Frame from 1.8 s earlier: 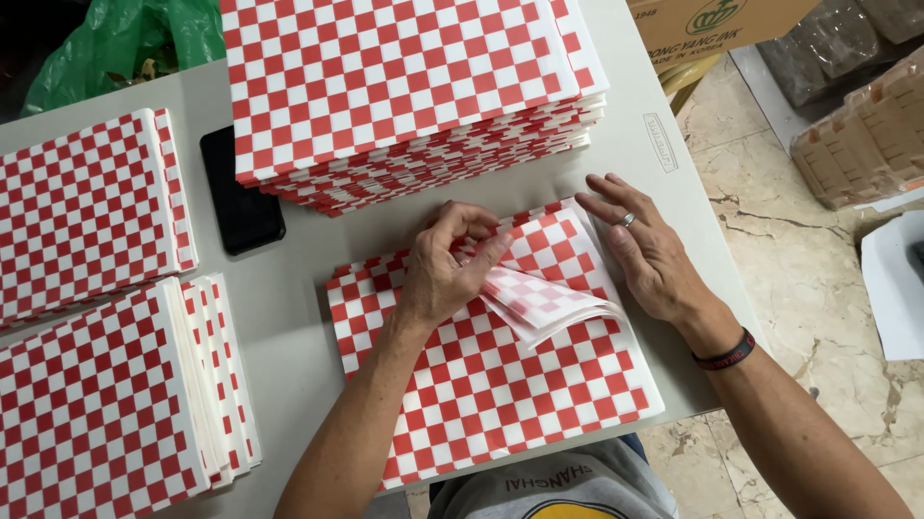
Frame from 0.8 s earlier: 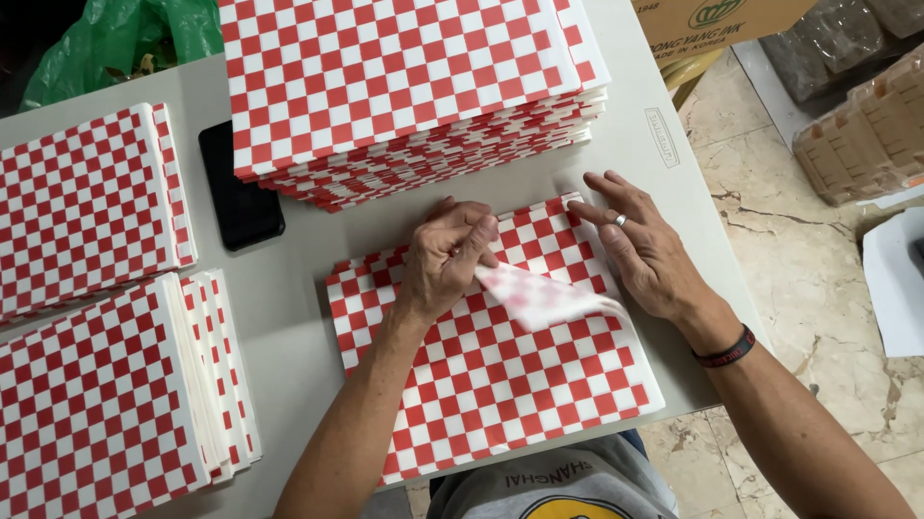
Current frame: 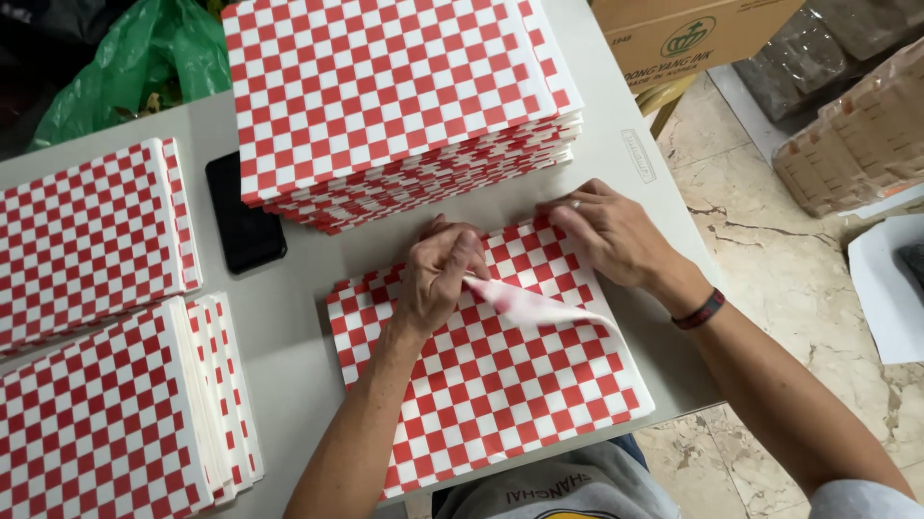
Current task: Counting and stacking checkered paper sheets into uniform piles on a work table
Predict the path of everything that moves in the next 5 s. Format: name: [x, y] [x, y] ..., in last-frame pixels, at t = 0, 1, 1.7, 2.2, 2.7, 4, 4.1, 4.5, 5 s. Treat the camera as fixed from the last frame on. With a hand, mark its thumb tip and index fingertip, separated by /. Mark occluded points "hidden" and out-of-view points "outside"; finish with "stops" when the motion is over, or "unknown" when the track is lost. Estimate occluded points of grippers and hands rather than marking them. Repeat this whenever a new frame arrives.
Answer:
left hand: [471, 235]/[486, 280] [515, 273]/[498, 267] [503, 267]/[486, 282] [490, 250]/[485, 290] [514, 267]/[503, 251] [484, 239]/[485, 283] [508, 253]/[486, 286] [517, 270]/[505, 241] [516, 261]/[488, 285]
right hand: [559, 210]/[551, 226] [587, 255]/[551, 229] [562, 270]/[531, 247] [590, 247]/[557, 225] [616, 241]/[580, 211] [598, 240]/[566, 213] [598, 243]/[565, 215] [608, 263]/[564, 223] [591, 257]/[556, 224]

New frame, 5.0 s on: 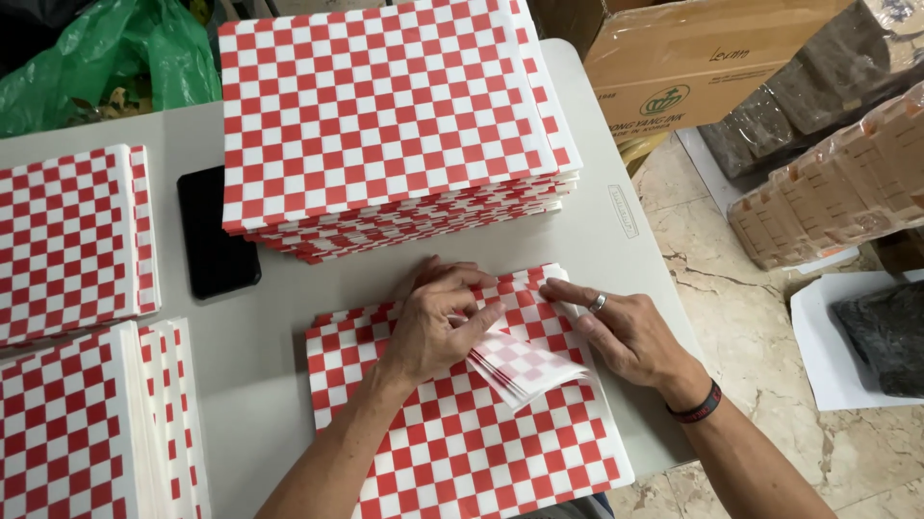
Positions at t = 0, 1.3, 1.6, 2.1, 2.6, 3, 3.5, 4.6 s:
left hand: [503, 311]/[472, 331] [501, 310]/[475, 328] [500, 320]/[497, 279] [501, 309]/[480, 328] [497, 302]/[481, 326] [502, 311]/[475, 327] [490, 289]/[483, 307] [501, 307]/[477, 327]
right hand: [580, 315]/[546, 277] [575, 311]/[542, 276] [586, 317]/[546, 271] [579, 310]/[546, 274] [603, 307]/[568, 265] [579, 311]/[544, 277] [605, 303]/[567, 261] [579, 311]/[542, 277]

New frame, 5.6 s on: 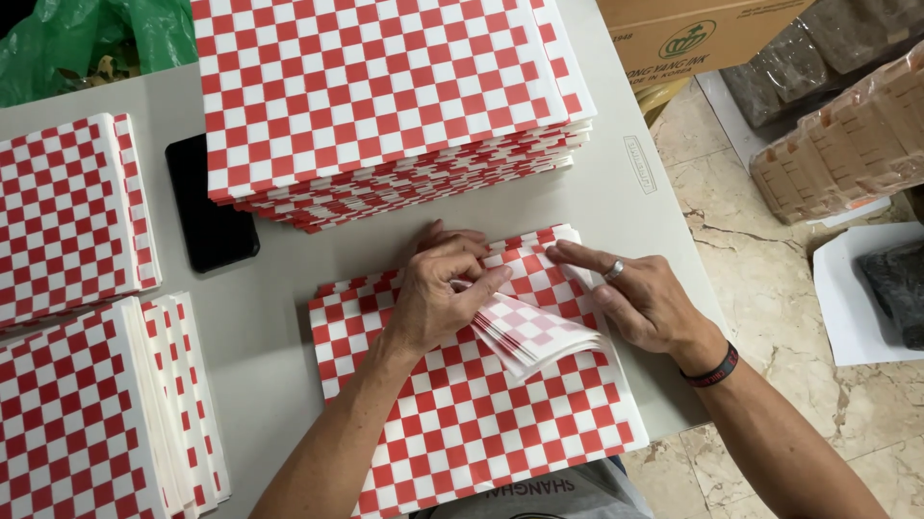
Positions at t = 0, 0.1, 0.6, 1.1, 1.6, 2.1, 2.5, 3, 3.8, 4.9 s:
left hand: [511, 273]/[480, 292] [510, 278]/[489, 264] [508, 270]/[488, 293] [508, 267]/[486, 299] [510, 273]/[493, 275] [510, 268]/[488, 295] [513, 270]/[490, 281] [507, 268]/[483, 293] [513, 290]/[515, 271] [510, 280]/[499, 269]
right hand: [600, 286]/[561, 245] [618, 275]/[578, 229] [593, 277]/[554, 242] [608, 268]/[571, 228] [608, 274]/[570, 233] [599, 268]/[565, 232] [618, 276]/[578, 230] [596, 273]/[560, 238] [604, 263]/[567, 228] [618, 279]/[581, 234]

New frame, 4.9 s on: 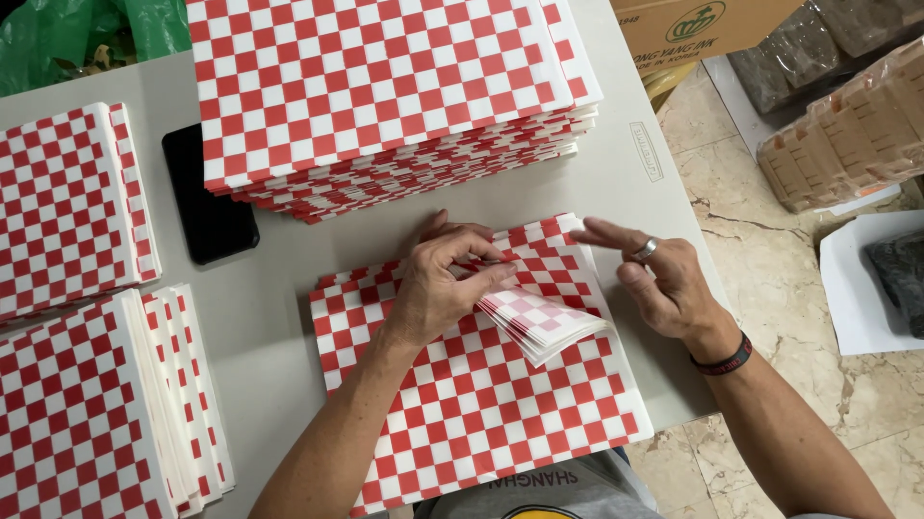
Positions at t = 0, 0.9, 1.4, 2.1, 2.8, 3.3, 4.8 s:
left hand: [516, 270]/[504, 259] [507, 269]/[523, 254] [521, 279]/[499, 284] [510, 282]/[511, 273] [483, 242]/[493, 278] [510, 268]/[488, 285] [523, 264]/[494, 287]
right hand: [627, 268]/[588, 222] [583, 251]/[580, 273] [563, 259]/[569, 273] [575, 263]/[568, 269] [625, 249]/[578, 213] [607, 258]/[568, 221] [599, 266]/[564, 221]

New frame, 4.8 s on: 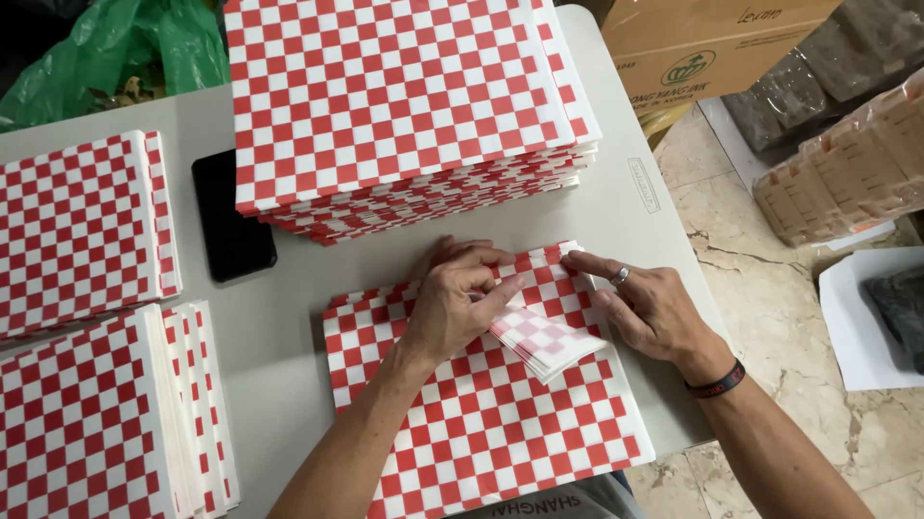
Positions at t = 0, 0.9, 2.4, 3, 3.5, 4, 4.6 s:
left hand: [525, 286]/[497, 307] [520, 283]/[495, 305] [524, 281]/[500, 306] [528, 295]/[515, 264] [515, 292]/[515, 286] [498, 275]/[494, 316] [526, 299]/[500, 258]
right hand: [596, 288]/[564, 246] [606, 280]/[571, 246] [614, 280]/[578, 244] [626, 281]/[589, 242] [627, 281]/[591, 239] [615, 281]/[582, 246] [630, 286]/[594, 241]

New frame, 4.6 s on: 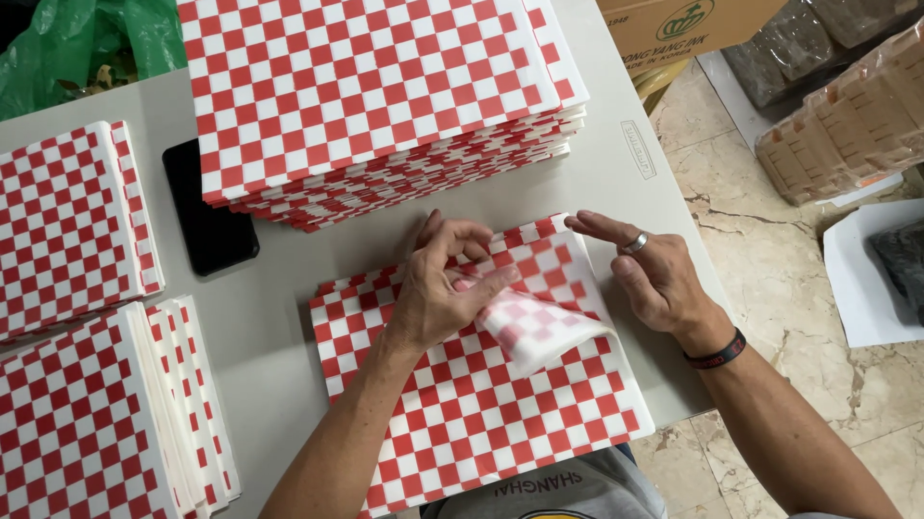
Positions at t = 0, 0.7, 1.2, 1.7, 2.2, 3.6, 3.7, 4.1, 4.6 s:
left hand: [515, 281]/[486, 239] [513, 282]/[484, 250] [511, 266]/[486, 291] [510, 265]/[487, 293] [503, 256]/[481, 281] [498, 257]/[488, 289] [504, 258]/[487, 291] [504, 261]/[481, 290] [504, 256]/[484, 280]
right hand: [622, 261]/[584, 215] [620, 262]/[580, 218] [598, 272]/[562, 232] [604, 255]/[568, 221] [614, 256]/[574, 218] [609, 255]/[573, 220] [602, 253]/[567, 221] [597, 275]/[566, 235] [602, 256]/[569, 220]

